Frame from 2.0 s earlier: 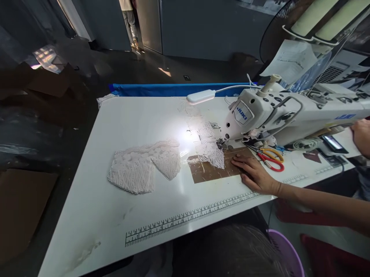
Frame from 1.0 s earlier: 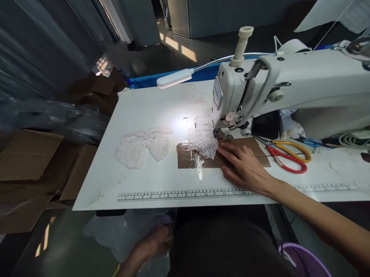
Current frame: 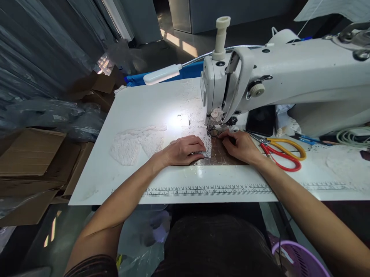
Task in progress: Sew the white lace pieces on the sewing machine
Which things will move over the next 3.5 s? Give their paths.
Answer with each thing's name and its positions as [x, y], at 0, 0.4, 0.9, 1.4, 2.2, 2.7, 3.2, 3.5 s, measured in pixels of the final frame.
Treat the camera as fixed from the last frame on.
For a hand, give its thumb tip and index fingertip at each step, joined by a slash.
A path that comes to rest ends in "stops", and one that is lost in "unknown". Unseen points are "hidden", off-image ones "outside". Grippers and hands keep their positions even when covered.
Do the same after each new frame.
white lace piece: [200, 137] [200, 137] [201, 137] [201, 134] [198, 131] [198, 127] [197, 123] [196, 121]
left hand: [205, 157]/[207, 154] [205, 152]/[204, 154] [206, 155]/[205, 156] [204, 160]/[204, 158] [203, 161]/[206, 153] [204, 159]/[208, 146] [205, 156]/[208, 140] [205, 155]/[208, 137]
right hand: [225, 139]/[218, 139] [224, 141]/[218, 140] [219, 146]/[209, 142] [218, 153]/[208, 148] [216, 149]/[208, 143] [215, 146]/[208, 139] [216, 146]/[208, 140] [220, 143]/[212, 136]

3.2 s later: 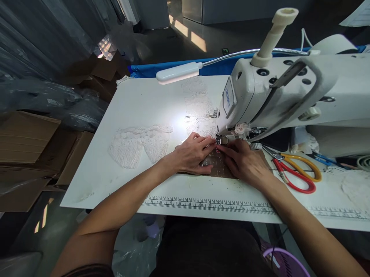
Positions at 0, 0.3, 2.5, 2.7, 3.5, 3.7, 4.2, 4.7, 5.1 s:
white lace piece: [207, 129] [207, 126] [208, 121] stops
white lace piece: [140, 142] [140, 142] [143, 146] [143, 145] [146, 151] [189, 165] [228, 234] [222, 162] [221, 165]
left hand: [213, 167]/[218, 149] [214, 165]/[218, 145] [120, 138]/[125, 134] [121, 139]/[124, 135] [144, 148]/[149, 147] [199, 193]/[205, 188] [226, 212]/[223, 206] [202, 158]/[203, 152] [214, 181]/[218, 166]

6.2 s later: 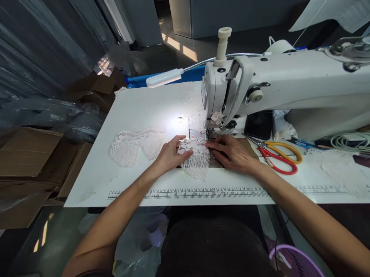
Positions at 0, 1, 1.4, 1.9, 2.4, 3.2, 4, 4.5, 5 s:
white lace piece: [195, 156] [195, 158] [195, 159] [199, 160] [196, 159] [201, 159] [202, 159] [199, 154] [199, 152]
left hand: [194, 153]/[187, 139] [195, 154]/[187, 140] [192, 146]/[185, 136] [201, 165]/[204, 159] [196, 173]/[195, 173] [207, 158]/[206, 148] [205, 155]/[206, 145] [203, 149]/[208, 139] [204, 150]/[209, 139]
right hand: [214, 153]/[205, 145] [218, 162]/[206, 159] [217, 162]/[206, 158] [217, 162]/[206, 158] [217, 162]/[206, 158] [217, 162]/[206, 157] [217, 161]/[207, 157] [216, 156]/[207, 150] [217, 156]/[206, 149]

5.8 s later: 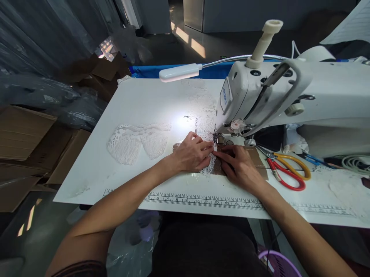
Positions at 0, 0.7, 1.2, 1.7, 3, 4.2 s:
white lace piece: [205, 152] [206, 146] stops
left hand: [212, 157]/[213, 152] [214, 154]/[214, 142] [205, 130]/[206, 124] [210, 160]/[206, 160] [211, 161]/[211, 161] [207, 168]/[211, 167]
right hand: [223, 163]/[213, 154] [224, 156]/[216, 145] [246, 169]/[236, 157] [230, 174]/[223, 159] [221, 175]/[210, 164] [225, 157]/[214, 152]

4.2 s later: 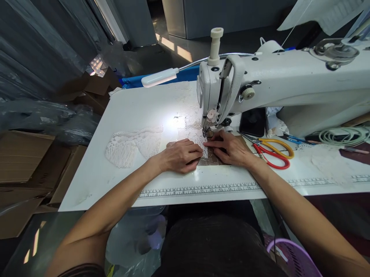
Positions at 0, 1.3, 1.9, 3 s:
white lace piece: [196, 139] [193, 133] [192, 128] [189, 122]
left hand: [198, 161]/[203, 159] [199, 162]/[204, 150] [200, 160]/[204, 144] [202, 156]/[204, 137]

